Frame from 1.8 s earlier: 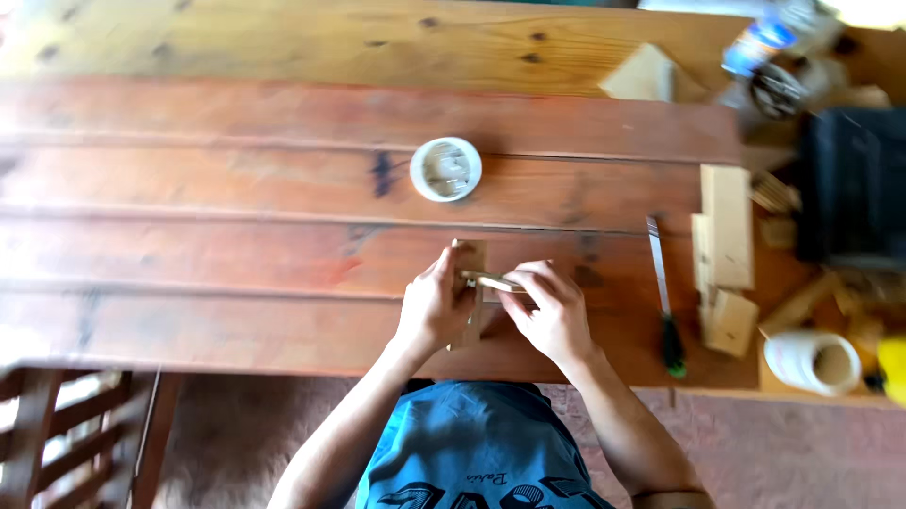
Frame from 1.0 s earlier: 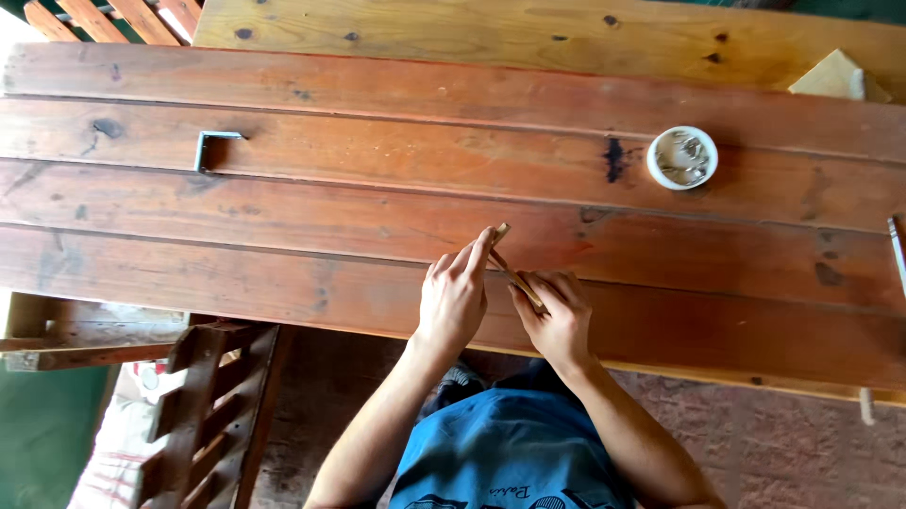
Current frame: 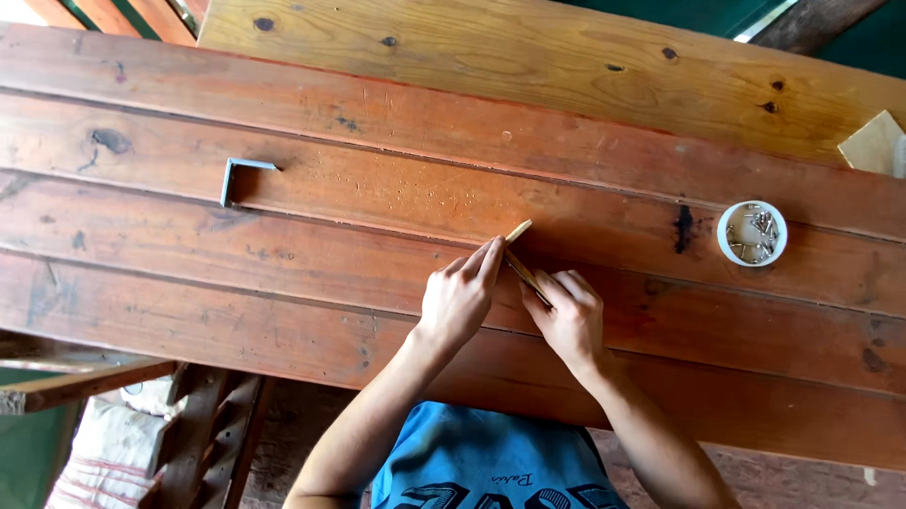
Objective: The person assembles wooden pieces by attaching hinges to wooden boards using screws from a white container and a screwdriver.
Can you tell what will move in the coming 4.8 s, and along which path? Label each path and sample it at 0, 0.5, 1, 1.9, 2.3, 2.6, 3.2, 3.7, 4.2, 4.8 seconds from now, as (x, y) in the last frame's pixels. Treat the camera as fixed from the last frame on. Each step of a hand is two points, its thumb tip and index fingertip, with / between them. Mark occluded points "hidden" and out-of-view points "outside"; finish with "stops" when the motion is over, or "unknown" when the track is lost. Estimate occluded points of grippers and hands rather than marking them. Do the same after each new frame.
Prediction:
T-shaped wooden assembly: (511, 254) (461, 199) (444, 154) stops
left hand: (481, 274)/(500, 242) (421, 220)/(451, 188) (410, 183)/(422, 147) (415, 187)/(412, 146) (393, 207)/(385, 159) (349, 238)/(330, 194) (306, 271)/(302, 250) (218, 295)/(210, 282) (175, 219)/(173, 210) (214, 204)/(216, 195)
right hand: (519, 286)/(532, 279) (470, 232)/(477, 225) (462, 184)/(469, 172) (469, 180)/(478, 148) (472, 199)/(493, 158) (465, 250)/(476, 227) (357, 277)/(358, 270) (290, 279)/(287, 270) (252, 189)/(251, 174) (268, 187)/(267, 167)

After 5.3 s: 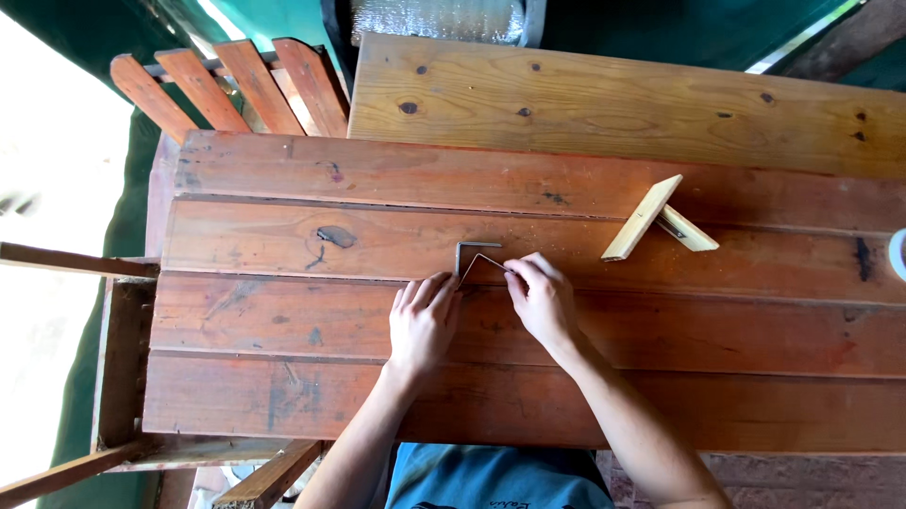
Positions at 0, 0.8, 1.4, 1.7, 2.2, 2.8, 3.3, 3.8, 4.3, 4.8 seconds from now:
metal L-shaped bracket: (480, 257) (680, 347) (887, 444) outside outside outside outside outside outside outside
left hand: (459, 291)/(458, 281) (660, 374)/(661, 374) (891, 477)/(891, 475) outside outside outside outside outside outside outside
right hand: (509, 274)/(507, 263) (717, 379)/(715, 375) outside outside outside outside outside outside outside outside

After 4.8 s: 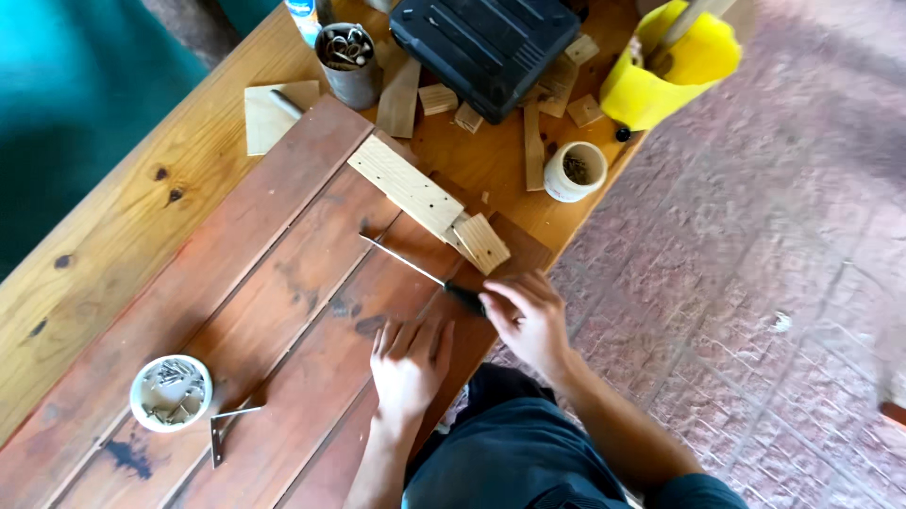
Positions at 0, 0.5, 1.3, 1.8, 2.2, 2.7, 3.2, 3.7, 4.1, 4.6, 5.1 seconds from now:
metal L-shaped bracket: (218, 420) (218, 420) (218, 420) (218, 420) (218, 420) (218, 420) (215, 424) (213, 450) (242, 462) (254, 469) (276, 444)
wooden board with drilled holes: (405, 187) (415, 195) (392, 196) (265, 418) outside (234, 505) (217, 508) stops
left hand: (448, 325)/(442, 321) (441, 254)/(436, 249) (364, 315)/(357, 313) (229, 488)/outside outside outside (225, 470)/(214, 470) (165, 504)/(166, 500) (186, 498)/(190, 497) (210, 487)/(193, 481) (264, 470)/(253, 468)
right hand: (484, 296)/(482, 291) (450, 244)/(457, 209) (419, 240)/(427, 194) (329, 410)/(297, 365) (297, 481)/(257, 452) (301, 456)/(262, 430) (260, 412)/(253, 406) (258, 448)/(241, 442) (234, 458)/(221, 446) (265, 458)/(258, 452) (282, 448)/(268, 442)

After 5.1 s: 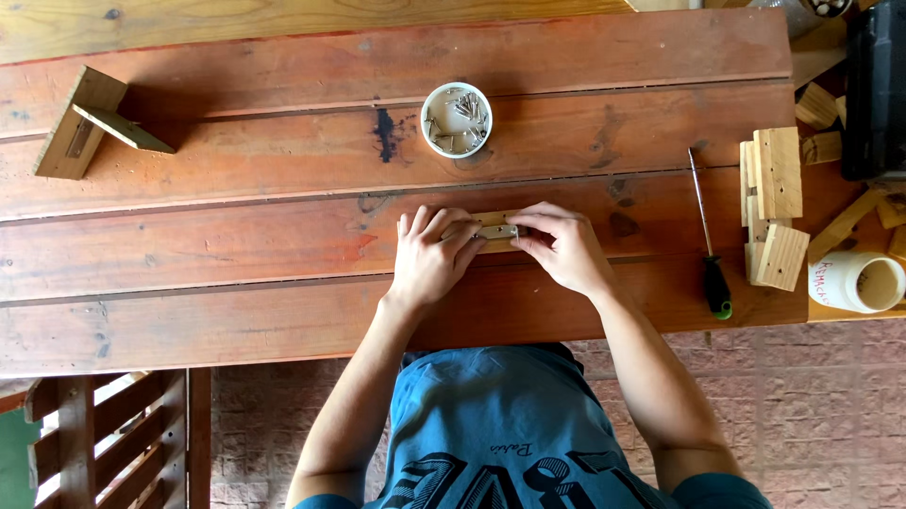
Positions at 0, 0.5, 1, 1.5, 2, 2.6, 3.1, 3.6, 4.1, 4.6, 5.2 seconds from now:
small metal screw: hidden hidden hidden hidden hidden hidden hidden (475, 221) (505, 247) (510, 238) (507, 246)
left hand: (478, 240)/(476, 230) (475, 237)/(477, 230) (475, 238)/(476, 234) (472, 233)/(471, 224) (436, 153)/(430, 141) (454, 145)/(445, 143) (464, 139)/(462, 139) (480, 214)/(475, 207) (510, 241)/(509, 245) (509, 251)/(514, 244) (499, 251)/(503, 249)
right hand: (511, 240)/(507, 226) (514, 240)/(507, 222) (518, 242)/(510, 222) (517, 243)/(511, 222) (519, 241)/(510, 218) (515, 242)/(513, 222) (517, 247)/(516, 214) (543, 248)/(554, 227) (502, 254)/(503, 260) (524, 238)/(515, 237) (514, 255)/(513, 253)

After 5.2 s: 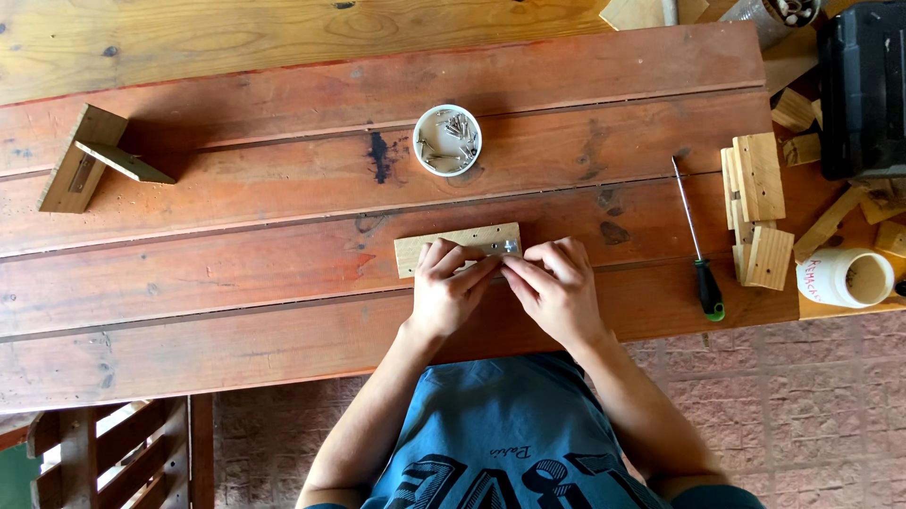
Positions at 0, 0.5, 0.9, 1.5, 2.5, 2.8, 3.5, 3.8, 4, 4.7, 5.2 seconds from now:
screwdriver with black and green handle: (698, 252) (698, 252) (698, 252) (698, 252) (698, 252) (698, 252) (694, 254) (681, 257) (670, 256) (572, 341) (572, 329)
left hand: (492, 262)/(496, 261) (477, 262)/(477, 259) (477, 265)/(477, 260) (476, 264)/(476, 261) (532, 306)/(540, 300) (620, 323)/(619, 319) (689, 269)/(691, 246) (678, 299)/(688, 279) (646, 319)/(645, 314) (461, 261)/(452, 242) (480, 257)/(467, 229)
right hand: (506, 266)/(505, 264) (508, 261)/(506, 261) (504, 258)/(500, 254) (501, 255)/(498, 250) (575, 285)/(575, 281) (663, 296)/(668, 292) (700, 286)/(720, 275) (699, 285)/(707, 269) (692, 279)/(693, 253) (579, 361)/(590, 341) (587, 351)/(583, 334)

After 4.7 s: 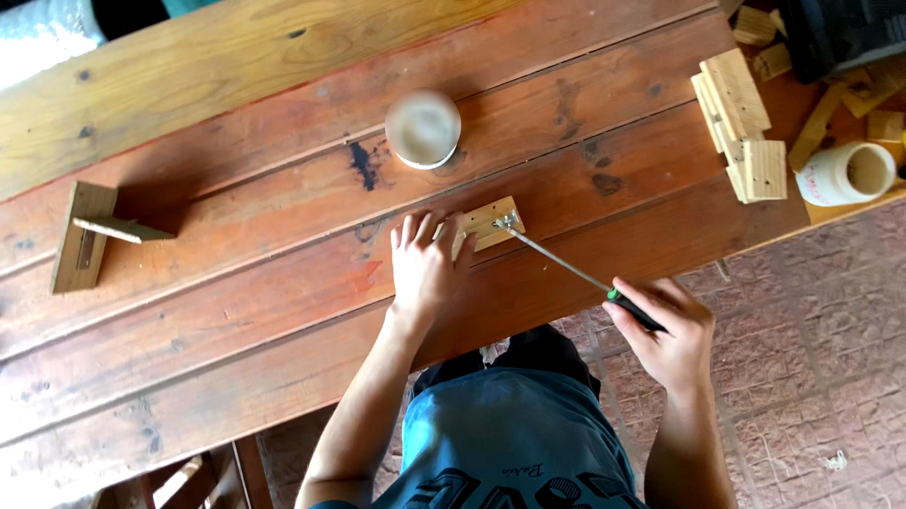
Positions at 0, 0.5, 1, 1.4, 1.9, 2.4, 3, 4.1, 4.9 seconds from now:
screwdriver with black and green handle: (599, 286) (596, 276) (601, 275) (607, 285) (595, 286) (587, 283) (584, 283) (579, 280) (574, 279)
left hand: (472, 235)/(459, 219) (489, 229)/(471, 205) (491, 231)/(470, 214) (492, 235)/(471, 215) (489, 226)/(474, 214) (479, 223)/(463, 215) (480, 224)/(462, 212) (486, 220)/(473, 217) (481, 223)/(471, 213)
right hand: (611, 302)/(618, 279) (616, 291)/(608, 275) (616, 291)/(610, 273) (621, 299)/(615, 282) (606, 299)/(605, 281) (597, 296)/(596, 278) (591, 298)/(593, 278) (585, 298)/(596, 280) (581, 291)/(589, 281)

